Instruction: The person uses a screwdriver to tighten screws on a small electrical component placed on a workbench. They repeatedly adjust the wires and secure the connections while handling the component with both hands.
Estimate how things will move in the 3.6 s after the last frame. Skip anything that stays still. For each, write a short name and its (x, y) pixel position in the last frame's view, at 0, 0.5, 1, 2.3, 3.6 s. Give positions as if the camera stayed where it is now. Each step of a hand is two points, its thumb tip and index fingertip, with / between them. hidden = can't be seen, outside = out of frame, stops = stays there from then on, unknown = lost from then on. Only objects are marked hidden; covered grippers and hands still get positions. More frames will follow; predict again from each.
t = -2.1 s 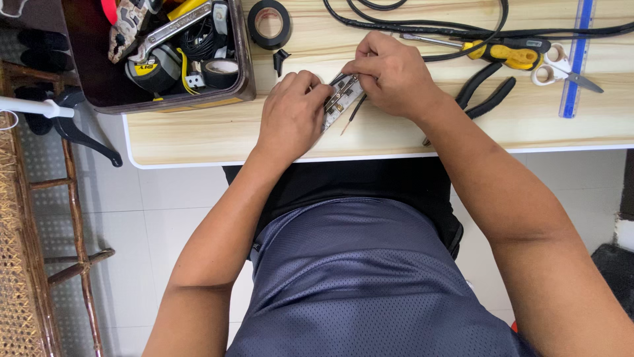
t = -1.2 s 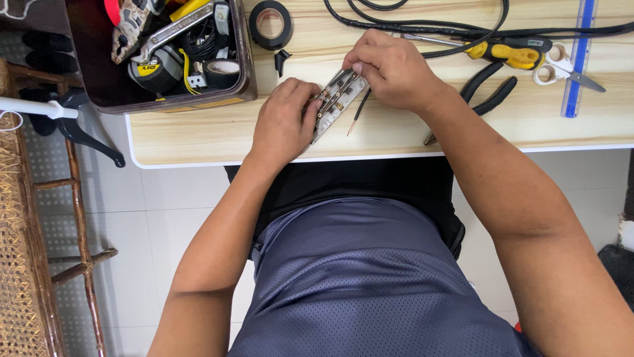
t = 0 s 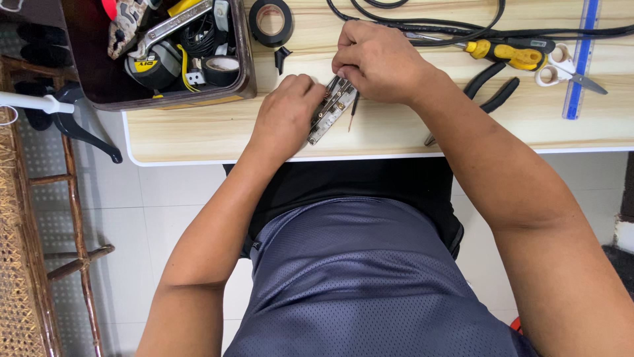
black two-core power cord: (444, 43) (438, 49) (437, 51) (403, 70) (403, 70)
yellow-handled flathead screwdriver: (492, 50) (492, 50) (492, 50) (497, 48) (393, 19)
left hand: (310, 104)/(321, 94) (314, 91)/(310, 89) (314, 88)/(313, 90) (312, 99)/(311, 97) (312, 98)/(310, 96)
right hand: (343, 71)/(339, 69) (339, 70)/(338, 66) (338, 67)/(338, 64) (531, 69)/(539, 49) (459, 4)/(451, 16)

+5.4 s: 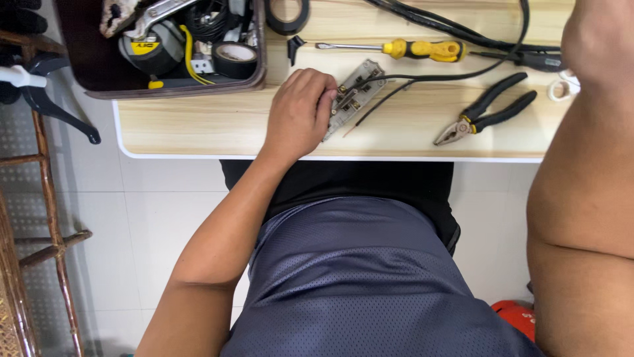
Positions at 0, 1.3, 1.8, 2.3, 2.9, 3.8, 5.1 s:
yellow and black Phillips screwdriver: hidden (390, 45) (373, 51) (381, 34) (372, 43) (376, 34) (380, 35)

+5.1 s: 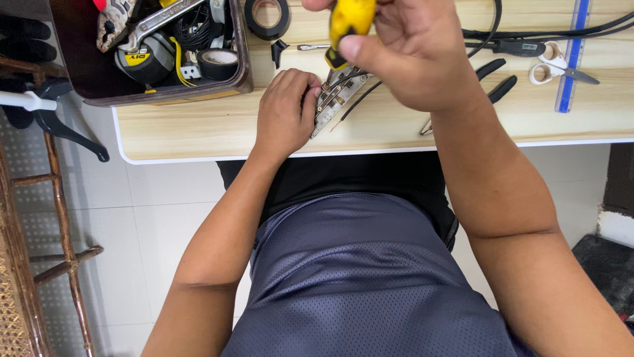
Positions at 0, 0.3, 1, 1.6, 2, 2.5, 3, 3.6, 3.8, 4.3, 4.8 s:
black two-core power cord: (368, 92) (368, 92) (474, 52) (473, 52) (469, 52) stops
yellow and black Phillips screwdriver: (346, 32) (389, 25) (466, 63) (443, 58) (441, 64) stops
left hand: (316, 90)/(314, 88) (317, 87)/(314, 85) (319, 86)/(315, 86) (321, 87)/(318, 87) (321, 87)/(319, 89) (319, 83)/(318, 84) (328, 79)/(321, 81) (323, 90)/(318, 90) (322, 87)/(321, 85) (320, 87)/(329, 76) (319, 87)/(325, 79)
right hand: (351, 42)/(344, 10) (411, 4)/(402, 11) (368, 70)/(365, 65) (352, 68)/(362, 65) (354, 66)/(362, 66) (350, 65)/(360, 65) (351, 60)/(363, 65) (349, 61)/(359, 63) (350, 61)/(358, 60) (352, 58)/(359, 57) (355, 64)/(354, 61)

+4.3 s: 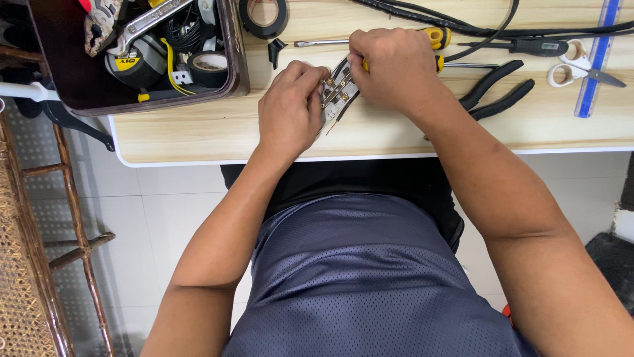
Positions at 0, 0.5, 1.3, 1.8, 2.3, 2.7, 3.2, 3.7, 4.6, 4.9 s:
yellow and black Phillips screwdriver: (439, 63) (442, 62) (441, 62) (443, 59) (444, 60) (443, 60) (439, 58) (428, 57) (443, 60) (358, 70)
left hand: (318, 87)/(327, 75) (318, 87)/(323, 78) (317, 91)/(331, 74) (317, 92)/(334, 77) (320, 89)/(333, 77) (323, 85)/(336, 78) (319, 90)/(336, 79) (324, 85)/(335, 78) (321, 93)/(330, 87) (322, 94)/(330, 88)
right hand: (351, 56)/(359, 55) (355, 62)/(354, 58) (353, 54)/(361, 53) (351, 56)/(362, 53) (352, 56)/(362, 53) (352, 56)/(362, 53) (359, 60)/(359, 60) (346, 76)/(348, 74) stops

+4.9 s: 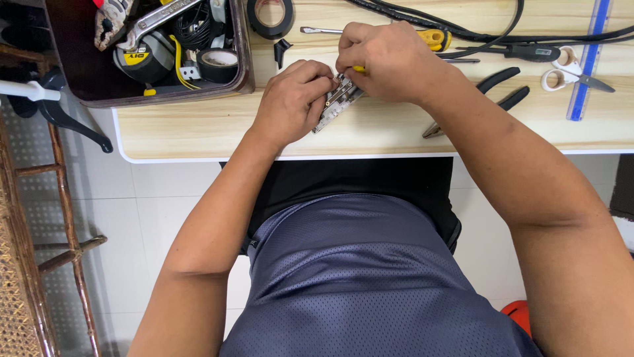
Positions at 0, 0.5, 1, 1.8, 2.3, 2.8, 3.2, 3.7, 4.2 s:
white electrical socket block: (338, 99) (338, 100) (342, 94) (348, 89) stops
black two-core power cord: (464, 54) (466, 54) (472, 56) (494, 48) (497, 47) (490, 50) stops
yellow and black Phillips screwdriver: (360, 69) (451, 62) (471, 71) (382, 50) (382, 55) stops
left hand: (324, 92)/(332, 87) (323, 92)/(332, 87) (333, 83)/(335, 77) (330, 81)/(339, 74) (330, 80)/(340, 72) (327, 84)/(342, 76) (329, 81)/(336, 75) (329, 85)/(341, 75) (333, 81)/(345, 78)
right hand: (349, 73)/(346, 71) (351, 70)/(354, 69) (355, 72)/(363, 49) (369, 67)/(370, 57) (375, 68)/(365, 62) (372, 67)/(369, 59) (372, 71)/(373, 60) stops

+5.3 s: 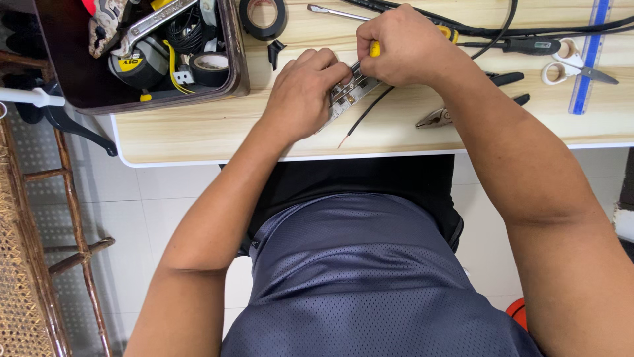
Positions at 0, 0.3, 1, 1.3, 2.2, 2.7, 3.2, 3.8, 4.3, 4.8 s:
black two-core power cord: (485, 50) (485, 54) (486, 56) (486, 56) (393, 85) stops
yellow and black Phillips screwdriver: (375, 49) (374, 46) (379, 48) (377, 48) (376, 37) (375, 26) (370, 29) (352, 30) (355, 32) (339, 27)
left hand: (329, 87)/(346, 79) (328, 89)/(346, 83) (326, 88)/(343, 82) (332, 95)/(342, 87) (340, 110)/(345, 83) stops
right hand: (371, 67)/(370, 62) (370, 66)/(369, 58) (371, 63)/(371, 57) (367, 63)/(372, 57) outside (388, 24)/(378, 15) (381, 32)/(369, 18) (355, 36)/(342, 32) (376, 37)/(353, 35) (346, 25)/(333, 24)

